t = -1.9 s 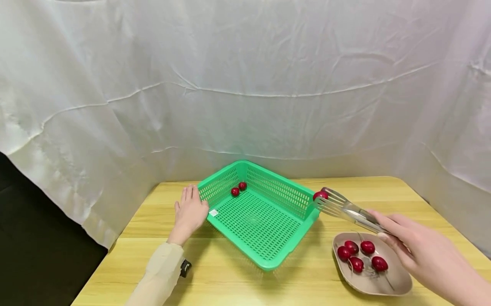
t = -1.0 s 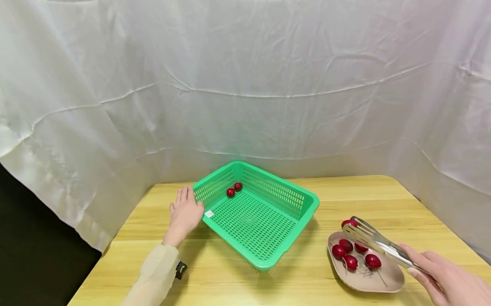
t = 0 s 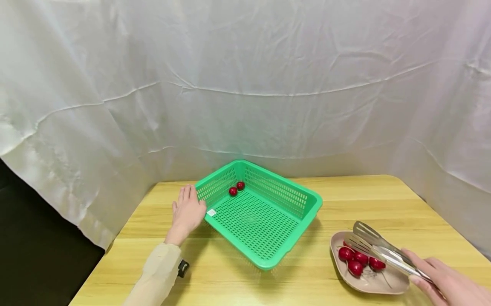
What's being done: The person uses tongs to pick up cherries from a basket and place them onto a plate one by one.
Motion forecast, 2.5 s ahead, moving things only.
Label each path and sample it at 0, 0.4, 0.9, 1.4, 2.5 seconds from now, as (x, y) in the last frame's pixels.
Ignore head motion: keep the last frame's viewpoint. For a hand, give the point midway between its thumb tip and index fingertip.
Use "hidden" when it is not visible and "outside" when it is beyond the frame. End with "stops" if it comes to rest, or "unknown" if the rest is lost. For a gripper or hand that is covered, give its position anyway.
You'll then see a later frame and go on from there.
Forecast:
metal tongs: (390, 254) (373, 239) (355, 217) (321, 198) (264, 179)
right hand: (401, 260) (386, 244) (368, 225) (331, 204) (268, 181)

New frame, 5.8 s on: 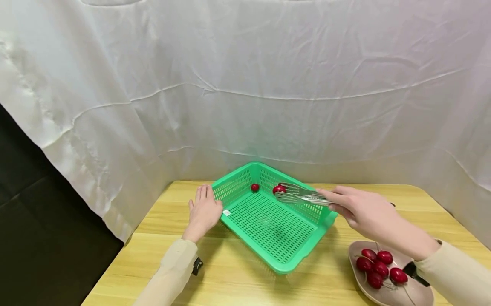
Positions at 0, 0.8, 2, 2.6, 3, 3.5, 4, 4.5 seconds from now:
metal tongs: hidden (361, 216) (397, 266) (391, 245) (370, 227) (337, 206) (312, 190) hidden
red cherry: hidden (325, 201) (361, 248) (357, 252) stops

